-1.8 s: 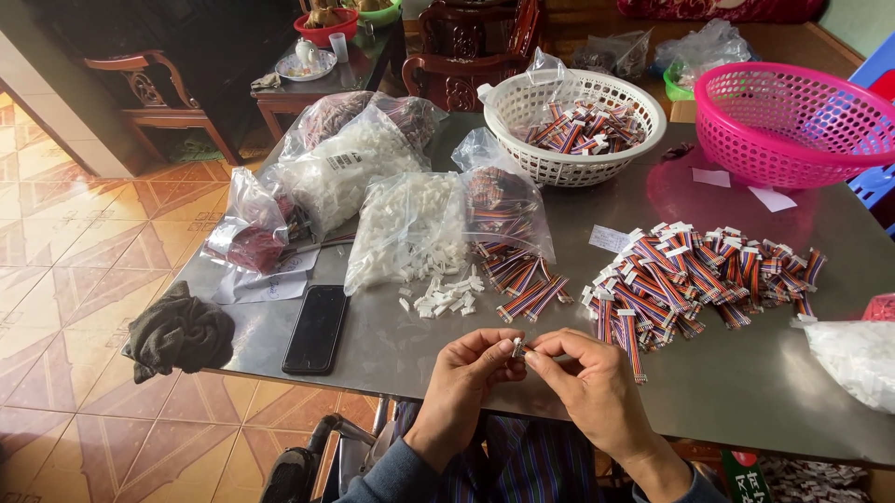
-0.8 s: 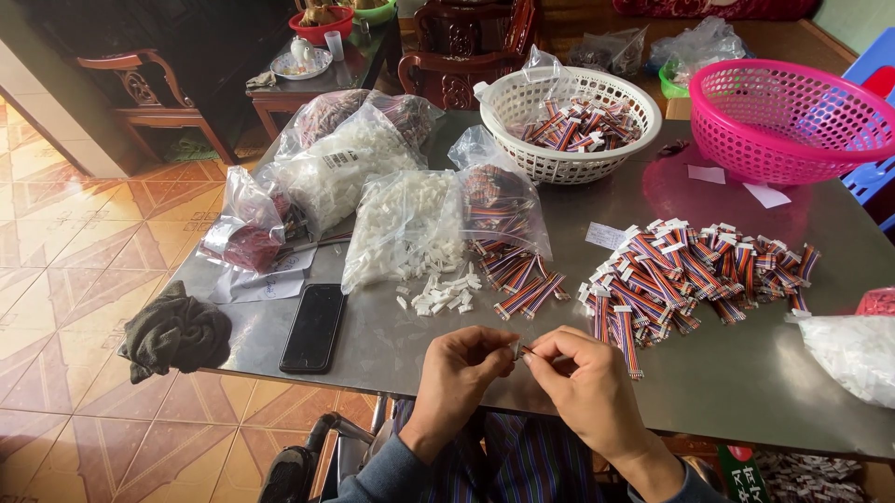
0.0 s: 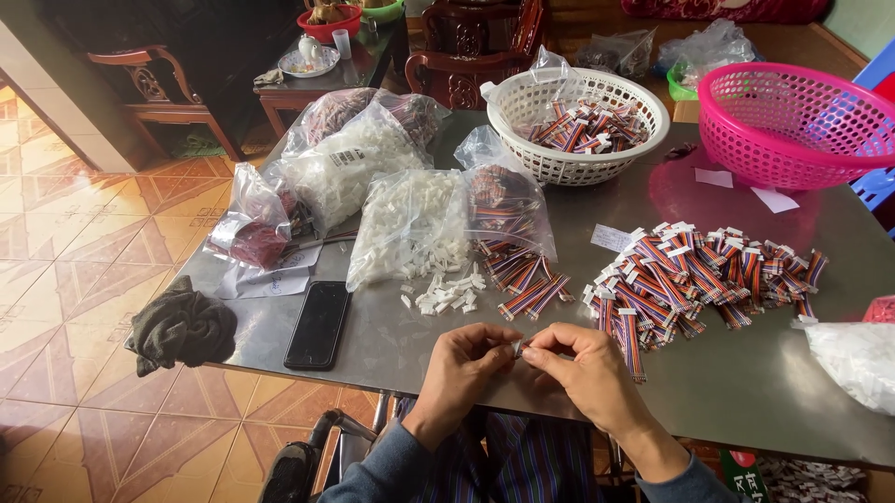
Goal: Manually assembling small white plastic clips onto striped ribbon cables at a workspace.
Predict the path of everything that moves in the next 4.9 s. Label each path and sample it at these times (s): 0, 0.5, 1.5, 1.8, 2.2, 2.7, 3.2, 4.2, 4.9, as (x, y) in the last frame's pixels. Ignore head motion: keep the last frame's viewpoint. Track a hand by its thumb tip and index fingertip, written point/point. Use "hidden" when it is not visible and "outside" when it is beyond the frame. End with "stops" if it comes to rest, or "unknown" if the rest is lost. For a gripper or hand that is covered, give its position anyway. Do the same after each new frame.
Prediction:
striped ribbon cable: (529, 347) (531, 349) (522, 340) (519, 338) (529, 364) (530, 373) (523, 346) (610, 343) (570, 334)
small white plastic clip: (517, 348) (519, 347) (516, 336) hidden hidden hidden hidden (581, 306) (550, 326)
left hand: (512, 346)/(520, 339) (515, 346)/(522, 341) (510, 332)/(516, 345) (512, 335)/(511, 351) (503, 326)/(499, 351) (507, 327)/(500, 353) (511, 328)/(501, 353) (497, 299)/(505, 283) (508, 324)/(515, 320)
right hand: (523, 352)/(521, 364) (525, 353)/(531, 369) (520, 350)/(516, 364) (515, 347)/(509, 358) (514, 346)/(509, 358) (512, 353)/(512, 363) (516, 354)/(518, 375) (579, 318)/(578, 335) (550, 338)/(551, 352)

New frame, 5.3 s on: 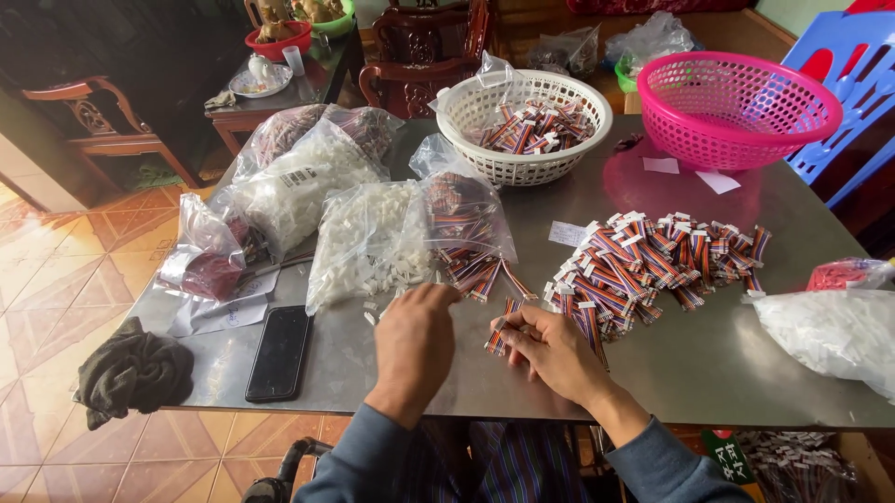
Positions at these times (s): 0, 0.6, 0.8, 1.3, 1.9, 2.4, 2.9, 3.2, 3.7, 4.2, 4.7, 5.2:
striped ribbon cable: (496, 340) (487, 337) (492, 341) (492, 371) (492, 400) (502, 414) (477, 356) (492, 345) (490, 346) (485, 355) (485, 354) (489, 362)
left hand: (437, 313)/(458, 297) (488, 366)/(463, 360) (491, 369)/(468, 364) (493, 389)/(471, 377) (487, 366)/(476, 371) (492, 372)/(487, 377) (469, 348)/(461, 368) (405, 335)/(408, 319) (413, 333)/(412, 323) (470, 347)/(475, 339) (470, 350)/(477, 343) (471, 359)/(479, 348)
right hand: (502, 331)/(494, 335) (479, 362)/(479, 367) (481, 365)/(482, 374) (484, 359)/(486, 363) (476, 376)/(474, 384) (483, 390)/(485, 402) (473, 365)/(464, 364) (496, 353)/(490, 363) (490, 349)/(496, 371) (487, 359)/(484, 372) (487, 362)/(492, 381) (489, 365)/(495, 389)

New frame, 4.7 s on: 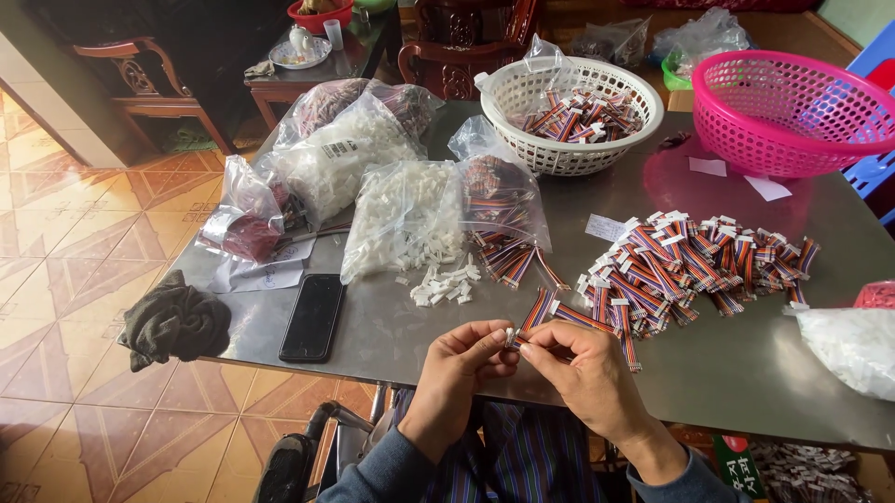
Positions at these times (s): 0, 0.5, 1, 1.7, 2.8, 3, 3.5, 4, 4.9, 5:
small white plastic clip: (509, 335) (512, 343) (509, 346) (503, 337) (510, 339) (511, 340) (503, 339) (498, 334) (498, 353) (502, 352)
left hand: (505, 334)/(512, 328) (507, 342)/(514, 334) (506, 346)/(513, 338) (502, 336)/(508, 328) (506, 338)/(512, 328) (507, 340)/(513, 332) (499, 339)/(507, 329) (498, 334)/(504, 328) (497, 329)/(494, 352) (502, 332)/(495, 355)
right hand: (523, 347)/(527, 366) (523, 351)/(528, 375) (522, 350)/(529, 371) (519, 343)/(519, 355) (519, 347)/(526, 365) (517, 349)/(522, 367) (511, 350)/(510, 361) (512, 345)/(522, 352) (502, 357)/(508, 371) (507, 358)/(518, 379)

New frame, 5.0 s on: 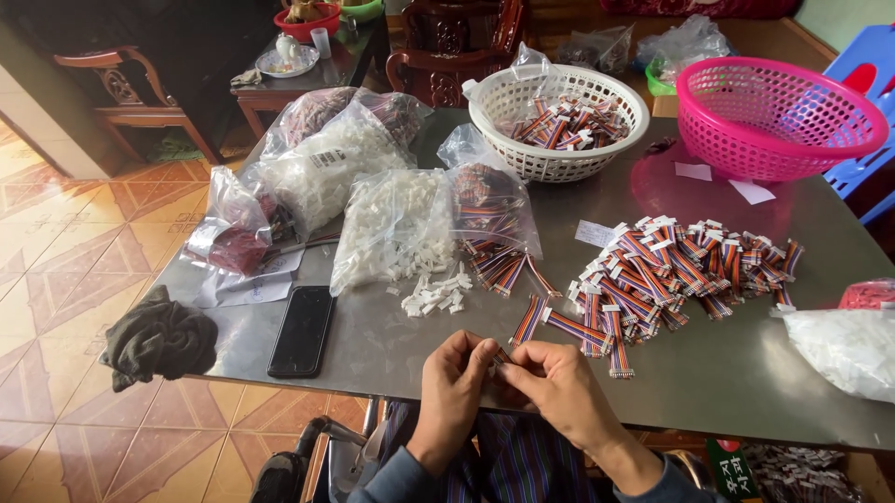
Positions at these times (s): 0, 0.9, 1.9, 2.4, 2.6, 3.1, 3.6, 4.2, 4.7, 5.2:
striped ribbon cable: (503, 358) (588, 312) stops
small white plastic clip: (495, 362) (565, 307) (557, 308) stops
striped ribbon cable: (527, 320) (527, 303) (516, 356) (508, 388) (513, 395) (523, 405) (534, 408) (515, 343) stops
left hand: (495, 341)/(488, 364) (486, 337)/(522, 296) (514, 378)/(490, 369) (508, 357)/(502, 359) (507, 358)/(504, 363) (517, 363)/(508, 368) (521, 364)/(510, 371) (459, 328)/(455, 311) (388, 304)/(385, 296) (395, 303)/(394, 300)
right hand: (500, 367)/(511, 388) (591, 319)/(583, 309) (506, 351)/(508, 354) (495, 369)/(487, 373) (496, 372)/(491, 380) (505, 377)/(508, 392) (505, 382)/(533, 396) (521, 351)/(516, 360) (522, 348)/(523, 364) (517, 347)/(518, 367)

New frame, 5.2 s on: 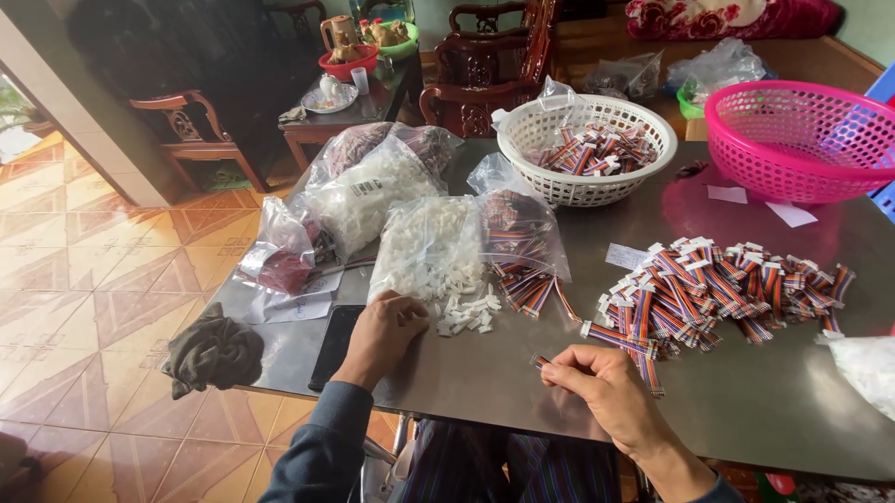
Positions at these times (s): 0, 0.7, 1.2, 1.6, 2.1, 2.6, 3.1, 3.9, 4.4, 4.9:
left hand: (425, 322)/(424, 319) (522, 359)/(531, 354) (523, 362)/(532, 356) (524, 360)/(532, 354) (527, 367)/(534, 362) (521, 375)/(530, 369) (523, 370)/(531, 366) (525, 368)/(534, 365) (521, 368)/(531, 361) (517, 365)/(527, 360)
right hand: (544, 367)/(544, 386) (540, 375)/(533, 385) (539, 376)/(537, 385) (540, 374)/(540, 386) (543, 378)/(551, 403) (539, 381)/(542, 398) (537, 381)/(538, 395) stops

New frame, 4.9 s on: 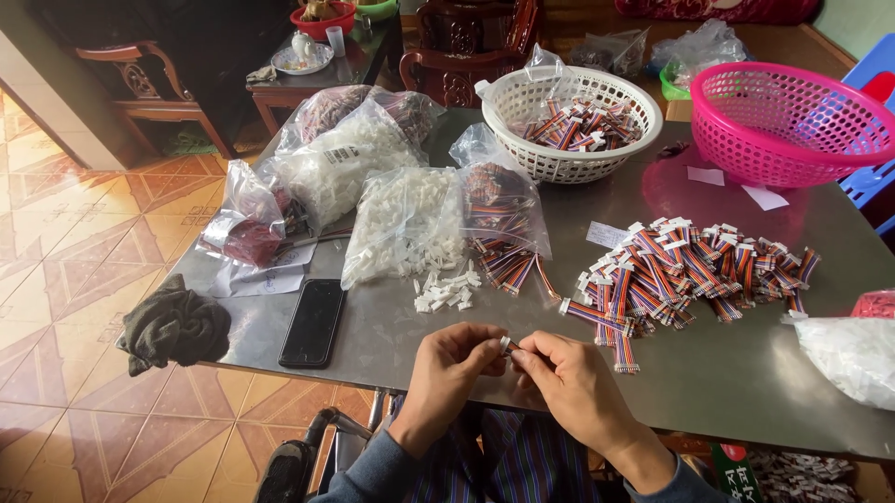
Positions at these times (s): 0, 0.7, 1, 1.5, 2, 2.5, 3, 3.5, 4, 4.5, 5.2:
striped ribbon cable: (516, 348) (515, 348) (517, 342) (586, 306) (583, 313) (593, 317) stops
small white plastic clip: (505, 344) (506, 343) (508, 337) (567, 302) stops
striped ribbon cable: hidden hidden hidden hidden hidden (514, 284) (535, 325) (530, 350) (517, 390) (537, 406) (509, 352)
left hand: (499, 341)/(508, 337) (504, 339)/(503, 358) (506, 335)/(504, 357) (542, 327)/(544, 289) (543, 309)/(521, 313) (510, 302)/(511, 309) (532, 349)/(518, 317) (521, 378)/(516, 327) (516, 349)/(510, 355) (528, 364)/(520, 368) (504, 343)/(496, 369)
right hand: (512, 355)/(520, 377) (507, 354)/(509, 375) (509, 351)/(514, 373) (572, 310)/(573, 319) (562, 323)/(564, 309) (562, 319)/(570, 298) (521, 347)/(519, 349) (523, 343)/(518, 337) (501, 369)/(493, 366) (509, 379)/(523, 396) (504, 361)/(497, 371)

